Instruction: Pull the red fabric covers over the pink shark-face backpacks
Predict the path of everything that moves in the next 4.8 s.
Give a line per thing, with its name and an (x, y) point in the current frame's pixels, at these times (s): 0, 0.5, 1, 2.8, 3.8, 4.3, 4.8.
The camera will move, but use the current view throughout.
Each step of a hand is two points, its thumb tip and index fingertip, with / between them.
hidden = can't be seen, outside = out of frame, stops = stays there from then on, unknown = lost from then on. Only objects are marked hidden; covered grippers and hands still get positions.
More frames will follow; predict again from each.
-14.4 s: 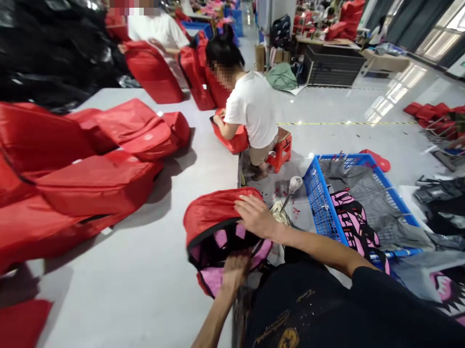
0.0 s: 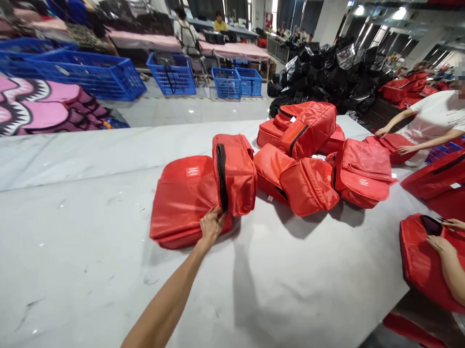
pink backpack with red fabric outside and black zipper: (235, 174) (286, 281) outside outside hidden hidden outside
flat red backpack with white label: (185, 201) (193, 347) outside outside outside hidden hidden
left hand: (225, 213)/(223, 213) outside/(278, 342) outside unknown

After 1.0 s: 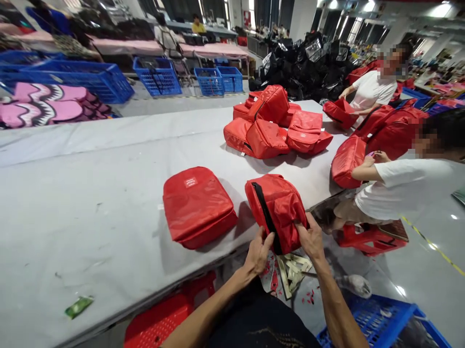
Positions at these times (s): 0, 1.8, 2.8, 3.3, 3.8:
pink backpack with red fabric outside and black zipper: (276, 211) (254, 208) (304, 288) (362, 300) (372, 278)
right hand: (295, 219)/(295, 223) (265, 186)/(266, 174) (343, 309)/(343, 297) (387, 335)/(375, 321) (366, 254)/(370, 272)

